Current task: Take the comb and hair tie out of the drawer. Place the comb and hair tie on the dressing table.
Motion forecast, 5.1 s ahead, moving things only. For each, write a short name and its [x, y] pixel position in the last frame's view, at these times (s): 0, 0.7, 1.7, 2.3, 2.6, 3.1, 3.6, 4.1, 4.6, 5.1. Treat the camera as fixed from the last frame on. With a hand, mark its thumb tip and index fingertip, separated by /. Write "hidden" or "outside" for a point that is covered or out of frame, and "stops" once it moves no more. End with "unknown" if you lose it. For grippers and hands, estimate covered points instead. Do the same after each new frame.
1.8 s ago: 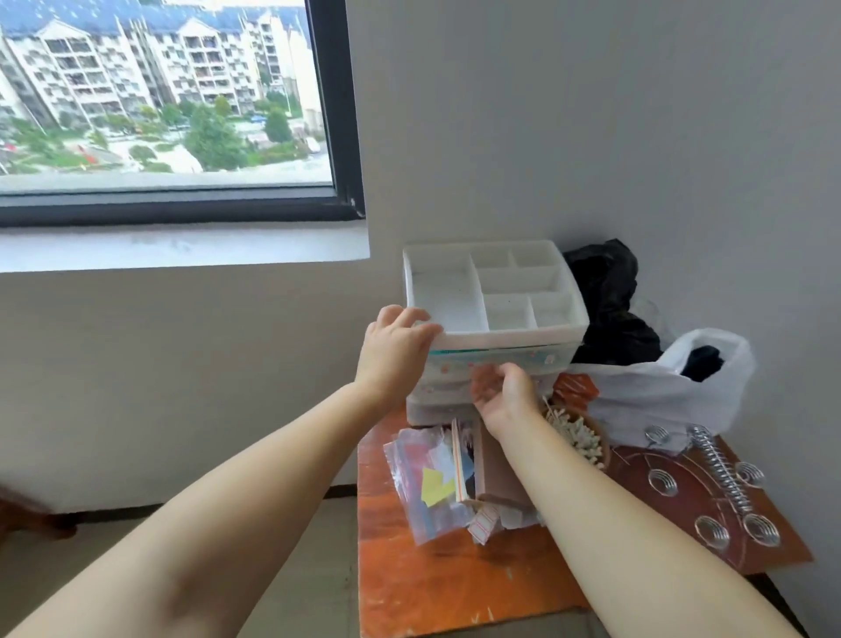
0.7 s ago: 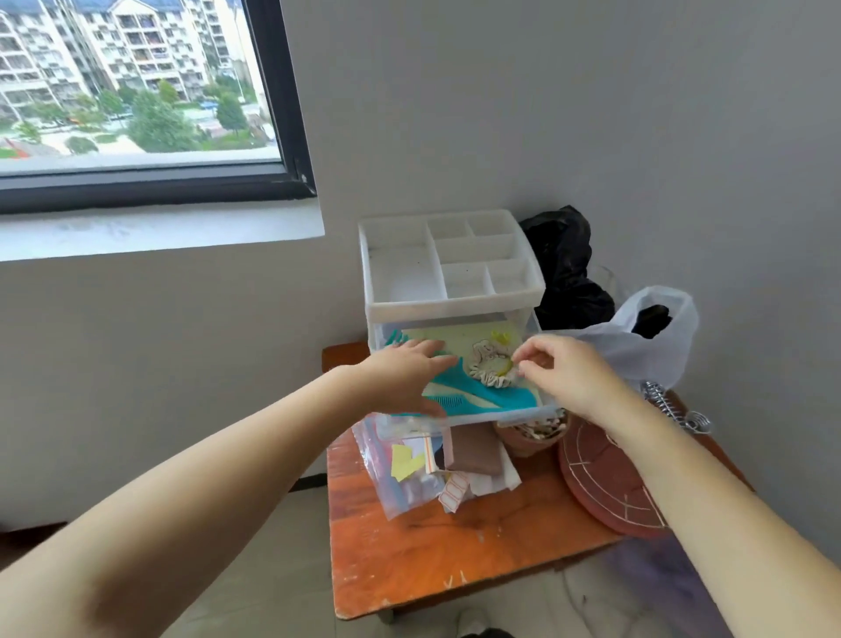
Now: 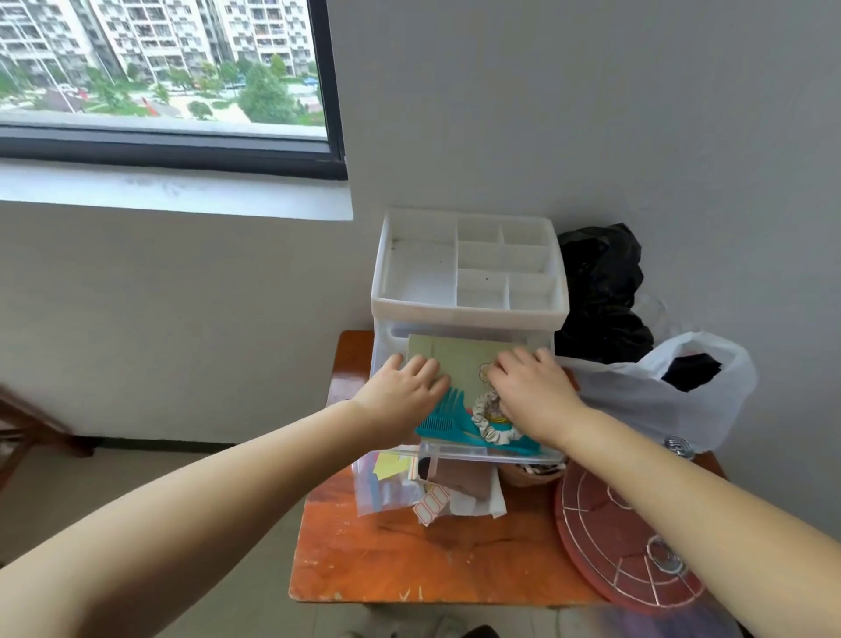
teal wide-tooth comb: [463, 424] [482, 391] hidden hidden hidden hidden hidden hidden hidden hidden
beige scrunchie hair tie: [495, 416] [483, 358] outside hidden hidden hidden hidden hidden hidden hidden
left hand: [417, 417]/[445, 371] [420, 383]/[413, 374] unknown
right hand: [507, 392]/[491, 368] [480, 341]/[470, 341] outside unknown

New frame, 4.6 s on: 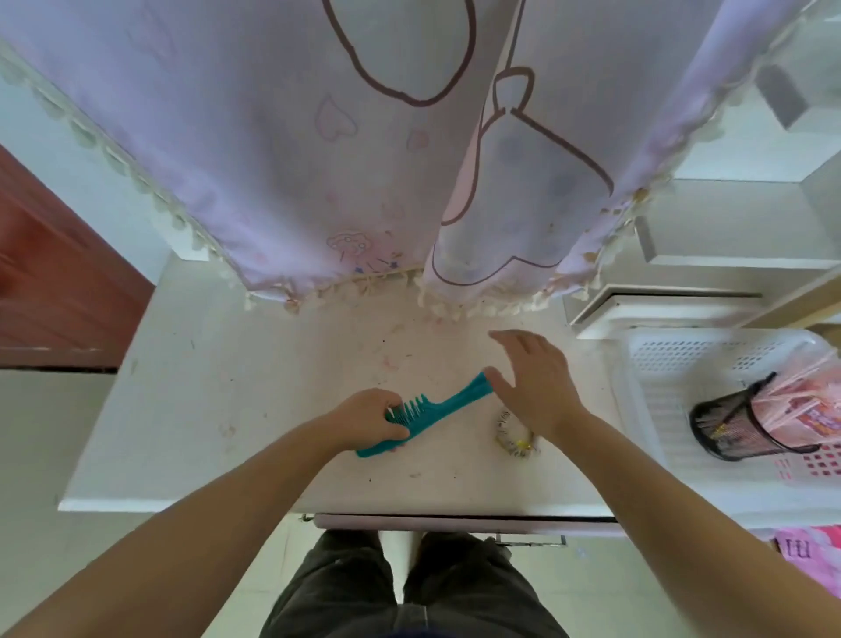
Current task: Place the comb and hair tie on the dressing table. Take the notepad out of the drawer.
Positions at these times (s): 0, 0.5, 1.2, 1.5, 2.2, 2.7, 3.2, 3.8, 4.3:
teal wide-tooth comb: [428, 413] [436, 386] [460, 396] [456, 408] [455, 418] hidden hidden hidden hidden
teal tail comb: hidden hidden [407, 386] [407, 406] [405, 411] hidden hidden hidden hidden
left hand: [408, 433]/[395, 428] [407, 346]/[383, 318] [381, 363]/[387, 368] [392, 369]/[396, 381] [542, 534]/[550, 511] outside unknown
right hand: [486, 369]/[490, 334] [440, 415]/[435, 416] [458, 452]/[464, 426] [459, 451]/[464, 435] outside/[619, 628] unknown

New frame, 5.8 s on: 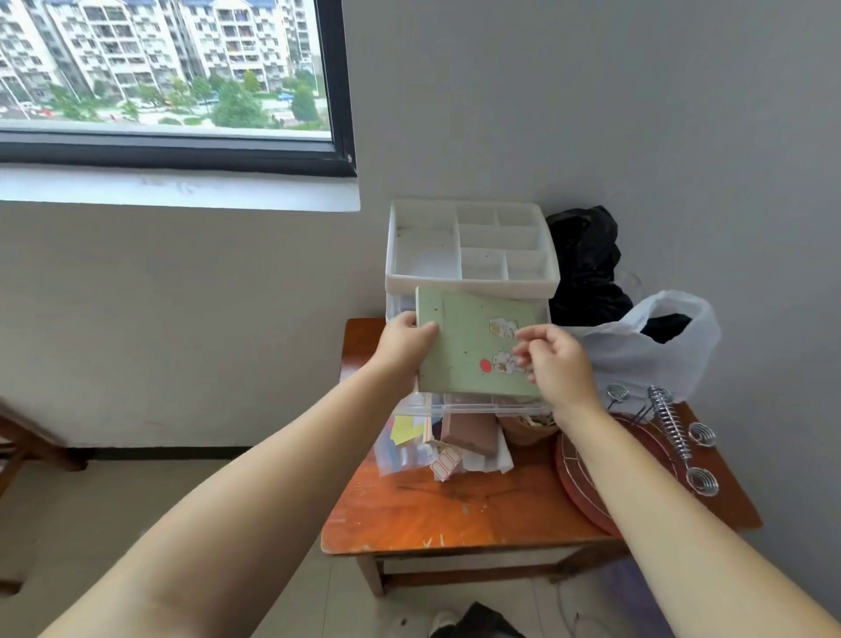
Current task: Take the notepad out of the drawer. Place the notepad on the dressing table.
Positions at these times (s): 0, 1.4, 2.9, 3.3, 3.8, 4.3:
translucent plastic drawer: [470, 381] [476, 315] hidden hidden hidden hidden
green cartoon notepad: [478, 342] [452, 367] hidden hidden hidden hidden
right hand: [535, 343]/[516, 337] [500, 311]/[484, 304] unknown

